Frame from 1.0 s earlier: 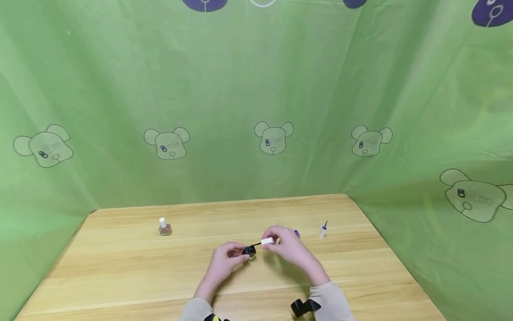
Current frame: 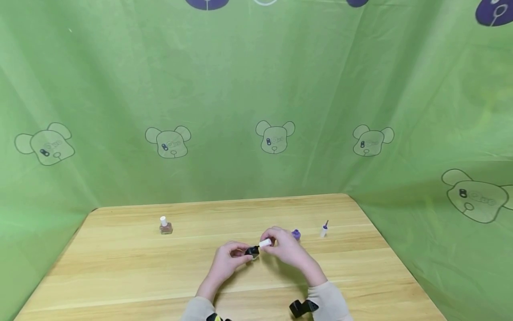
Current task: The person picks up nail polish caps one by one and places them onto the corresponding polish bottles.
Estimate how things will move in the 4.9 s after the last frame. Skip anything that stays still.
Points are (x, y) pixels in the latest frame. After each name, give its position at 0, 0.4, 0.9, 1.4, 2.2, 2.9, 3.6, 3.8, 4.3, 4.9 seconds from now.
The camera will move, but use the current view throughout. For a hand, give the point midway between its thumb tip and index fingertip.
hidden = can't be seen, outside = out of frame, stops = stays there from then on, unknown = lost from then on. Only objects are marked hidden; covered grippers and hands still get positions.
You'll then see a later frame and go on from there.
white cap with black brush: (265, 243) (262, 246) (261, 247) (257, 245) (258, 244) (259, 246) (257, 242) stops
right hand: (274, 245) (271, 247) (270, 249) (269, 242) (270, 243) (272, 241) (268, 239) (268, 240) (270, 240) (266, 231)

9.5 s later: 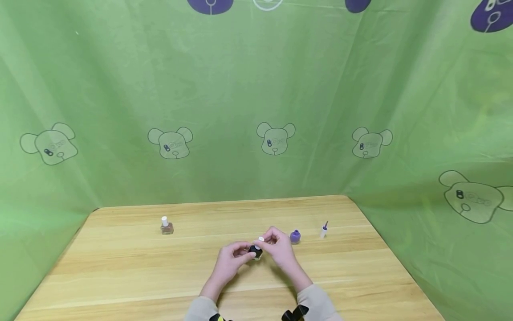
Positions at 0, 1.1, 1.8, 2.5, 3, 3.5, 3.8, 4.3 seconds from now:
black nail polish bottle: (256, 251) (253, 249) (254, 251) (252, 248) (238, 240) (224, 235) (220, 232) (217, 225)
white cap with black brush: (260, 242) (256, 240) (258, 240) (256, 239) (241, 232) (226, 228) (221, 225) (218, 217)
left hand: (266, 248) (263, 246) (266, 248) (263, 246) (249, 238) (236, 233) (232, 230) (229, 222)
right hand: (271, 240) (267, 236) (270, 240) (269, 238) (276, 229) (296, 218) (310, 213) (329, 208)

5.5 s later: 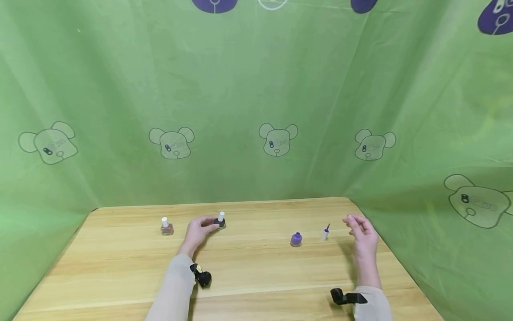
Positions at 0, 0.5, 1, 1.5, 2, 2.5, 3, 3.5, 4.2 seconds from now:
left hand: (231, 220) (230, 222) (230, 221) (224, 223) (230, 229) (251, 234) (278, 234) (298, 236) (309, 239)
right hand: (360, 214) (360, 219) (349, 223) (338, 228) (337, 231) (336, 232) (335, 232) (336, 232) (340, 229)

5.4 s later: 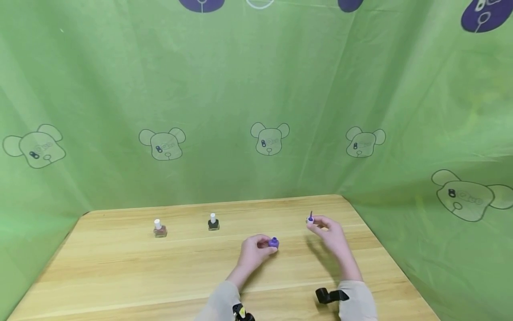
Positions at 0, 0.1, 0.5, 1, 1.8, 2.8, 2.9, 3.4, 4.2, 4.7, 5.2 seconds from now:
purple nail polish bottle: (273, 243) (271, 244) (261, 244) (250, 239) (251, 241) (254, 245) (255, 245) (258, 247) stops
white cap with purple brush: (310, 222) (307, 222) (295, 224) (284, 229) (276, 236) (275, 238) (275, 238) (272, 240) (271, 240) stops
left hand: (287, 244) (285, 244) (275, 243) (264, 239) (265, 241) (269, 244) (270, 245) (273, 246) stops
right hand: (320, 220) (317, 221) (305, 223) (294, 229) (286, 236) (284, 238) (283, 238) (280, 240) (279, 239) stops

